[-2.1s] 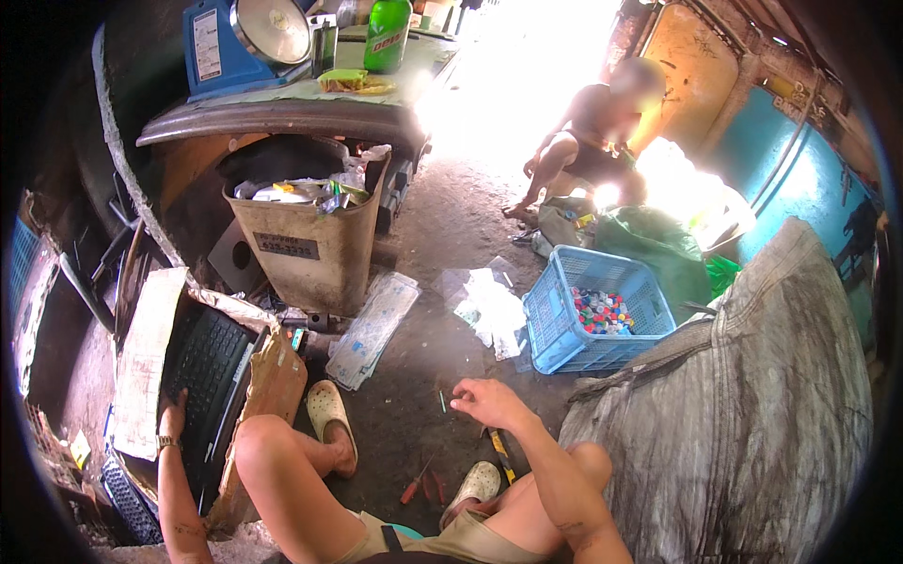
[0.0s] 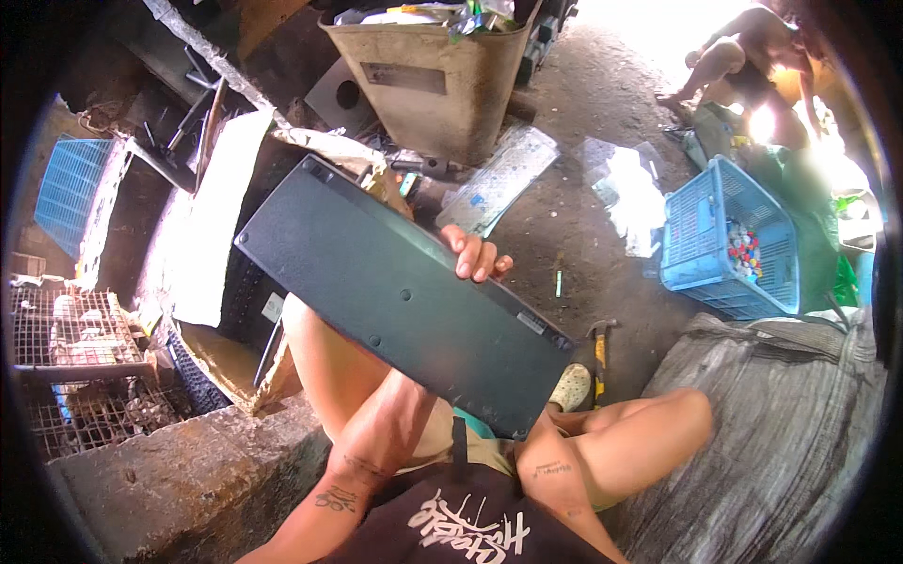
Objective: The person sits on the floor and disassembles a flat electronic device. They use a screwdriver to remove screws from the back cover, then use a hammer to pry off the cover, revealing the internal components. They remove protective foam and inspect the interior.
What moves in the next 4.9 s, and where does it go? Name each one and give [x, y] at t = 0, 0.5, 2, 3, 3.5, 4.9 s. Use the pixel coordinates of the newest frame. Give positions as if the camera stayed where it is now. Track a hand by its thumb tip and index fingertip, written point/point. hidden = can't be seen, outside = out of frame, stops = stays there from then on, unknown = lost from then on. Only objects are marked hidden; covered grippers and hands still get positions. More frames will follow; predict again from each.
black computer keyboard: [404, 299] [452, 340] [359, 330] [465, 311] [455, 335] [453, 339]
red-handled screwdriver: hidden [776, 347] [556, 329] [570, 313] [525, 309] [516, 303]
left hand: [429, 253]/[455, 249] [467, 264]/[479, 267] [373, 286]/[402, 303] [421, 276]/[414, 259] [426, 355]/[411, 334] [423, 370]/[400, 345]
right hand: [526, 341]/[526, 356] [767, 370]/[772, 343] [534, 354]/[529, 342] [558, 316]/[563, 307] [521, 307]/[521, 300] [516, 305]/[521, 295]

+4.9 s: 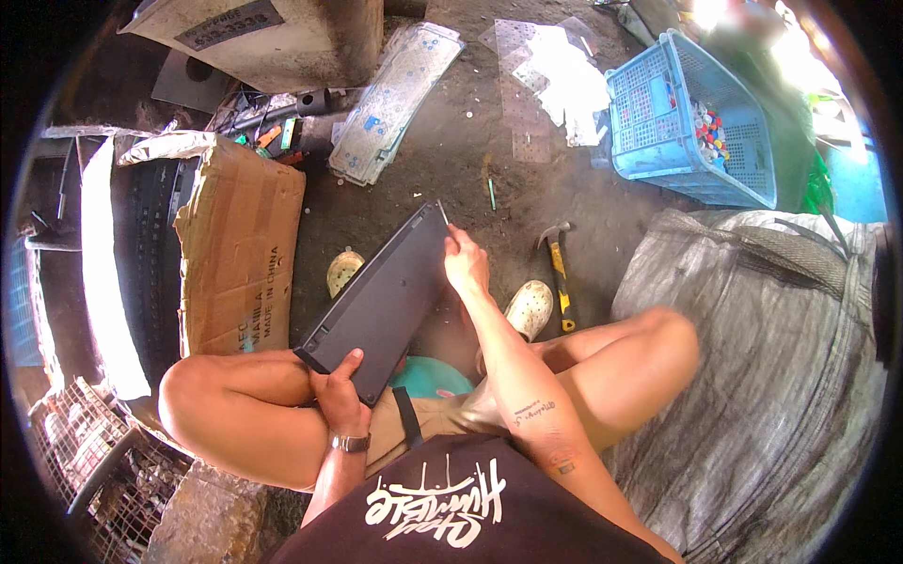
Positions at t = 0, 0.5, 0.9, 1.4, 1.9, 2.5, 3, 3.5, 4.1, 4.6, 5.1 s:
red-handled screwdriver: [450, 230] [431, 221] [451, 200] [490, 177] [485, 241] [439, 314] [434, 310] [423, 304] [458, 306] [448, 333] [448, 323]
right hand: [449, 237]/[453, 222] [430, 224]/[431, 214] [432, 211]/[433, 208] [460, 175]/[460, 176] [483, 244]/[485, 232] [452, 328]/[441, 311] [443, 329]/[438, 312] [433, 321]/[427, 307] [459, 323]/[463, 299] [456, 352]/[451, 334] [456, 335]/[447, 321]

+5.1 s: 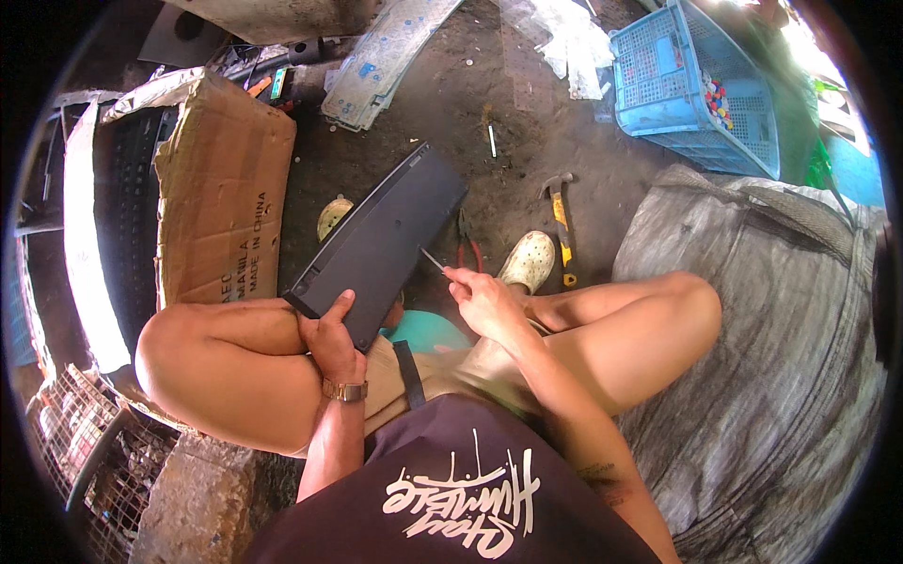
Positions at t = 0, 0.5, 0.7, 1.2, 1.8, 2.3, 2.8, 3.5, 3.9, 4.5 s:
red-handled screwdriver: [447, 271] [429, 281] [469, 251] [447, 286] [401, 291] [357, 306] [352, 305] [373, 235] [380, 214] [422, 359]
left hand: [350, 293]/[321, 276] [346, 294]/[316, 277] [344, 292]/[316, 275] [331, 300]/[309, 287] [331, 306]/[312, 293] [352, 284]/[318, 262] [361, 278]/[336, 265] [366, 272]/[341, 251] [366, 278]/[344, 256] [342, 267]/[343, 247]
right hand: [456, 283]/[446, 270] [430, 307]/[432, 278] [463, 271]/[471, 251] [439, 301]/[442, 287] [410, 312]/[404, 289] [379, 328]/[365, 307] [375, 332]/[365, 306] [383, 279]/[366, 251] [367, 254]/[370, 245] [446, 384]/[431, 358]

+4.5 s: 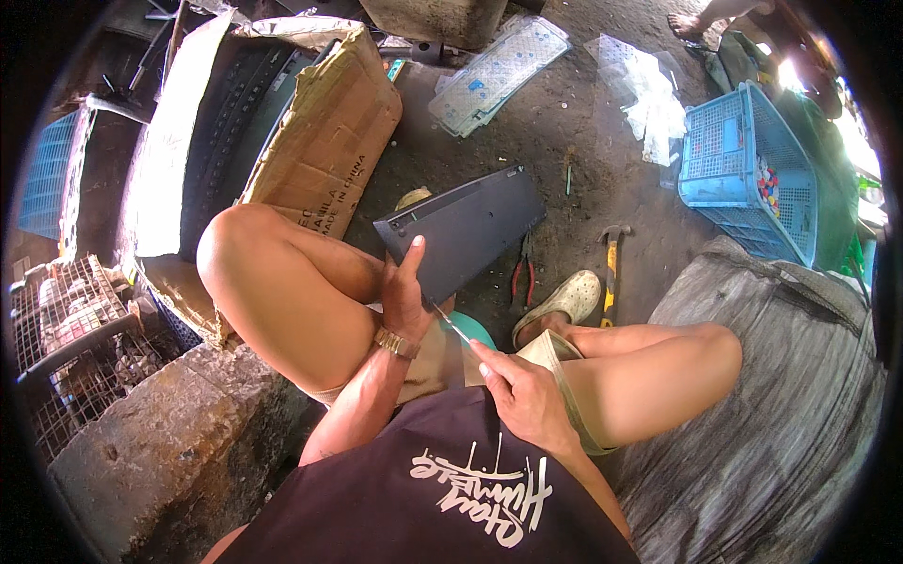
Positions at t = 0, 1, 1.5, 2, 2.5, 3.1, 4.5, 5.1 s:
red-handled screwdriver: [470, 341] [496, 327] [553, 295] [688, 226] [538, 238] [507, 225] [481, 246] [462, 212]
left hand: [418, 242]/[421, 227] [416, 238]/[432, 233] [423, 233]/[427, 229] [432, 243]/[416, 229] [395, 240]/[422, 224] [385, 238]/[416, 221] [390, 245]/[404, 229] [384, 246]/[411, 227]
right hand: [486, 370]/[478, 343] [499, 351]/[501, 322] [550, 320]/[562, 302] [714, 258]/[710, 244] [579, 240]/[573, 235] [547, 240]/[543, 229] [520, 247]/[516, 237] [492, 190]/[508, 188]

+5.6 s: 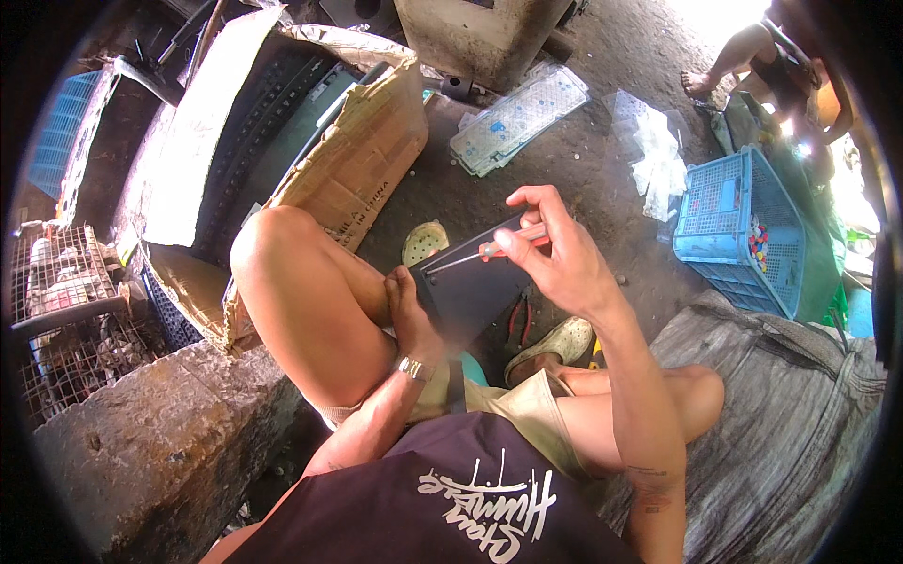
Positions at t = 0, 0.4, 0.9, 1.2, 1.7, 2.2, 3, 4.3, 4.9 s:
red-handled screwdriver: [485, 252] [491, 254] [499, 254] [499, 261] [487, 257] [496, 259] [555, 296] [528, 353] [510, 369]
left hand: [396, 270]/[411, 266] [402, 271]/[418, 270] [429, 268]/[434, 254] [425, 269]/[448, 266] [409, 267]/[436, 265] [411, 267]/[438, 265] [403, 266]/[441, 261] [425, 270]/[455, 269] [427, 267]/[455, 264]
right hand: [506, 228]/[517, 202] [513, 232]/[519, 213] [527, 226]/[530, 220] [524, 237]/[534, 231] [509, 234]/[516, 216] [526, 259]/[519, 225] [549, 331]/[563, 301] [554, 355]/[548, 342] [527, 396]/[525, 371]

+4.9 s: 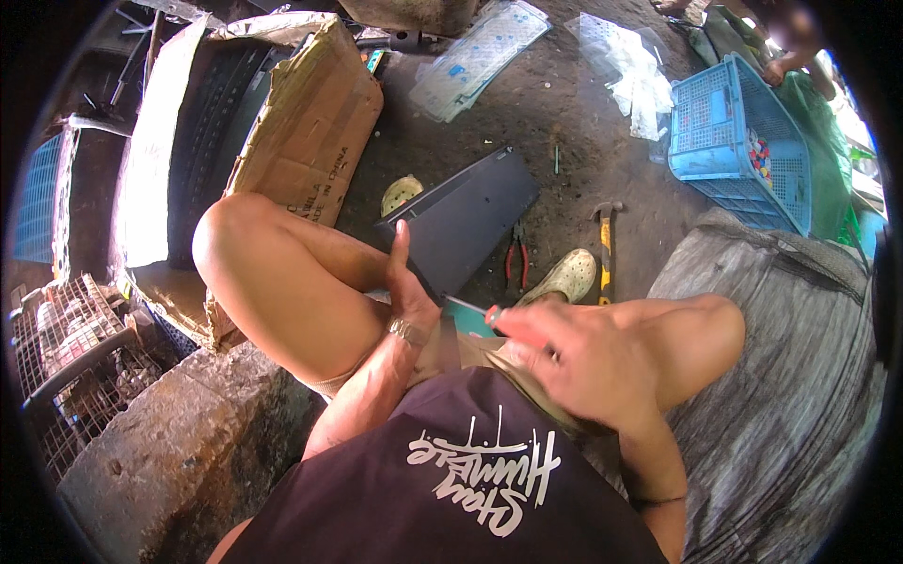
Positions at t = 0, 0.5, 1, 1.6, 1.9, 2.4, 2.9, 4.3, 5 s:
black computer keyboard: [459, 220] [460, 219] [461, 218] [461, 218] [460, 217] [461, 218] [441, 139] [677, 188] [688, 194]
red-handled screwdriver: [492, 316] [507, 277] [497, 274] [507, 269] [509, 267] [581, 186] [535, 243] [580, 165] [591, 168]
left hand: [398, 224]/[430, 215] [398, 223]/[433, 215] [397, 220]/[432, 213] [397, 220]/[431, 212] [397, 220]/[433, 212] [401, 223]/[424, 216] [364, 122]/[390, 117] [583, 333]/[582, 141] [418, 164]/[434, 177]
right hand: [516, 344]/[510, 316] [535, 268]/[531, 243] [517, 271]/[526, 236] [531, 264]/[519, 227] [534, 272]/[524, 231] [599, 204]/[601, 186] [541, 243]/[543, 229] [637, 192]/[610, 179] [645, 197]/[619, 179]

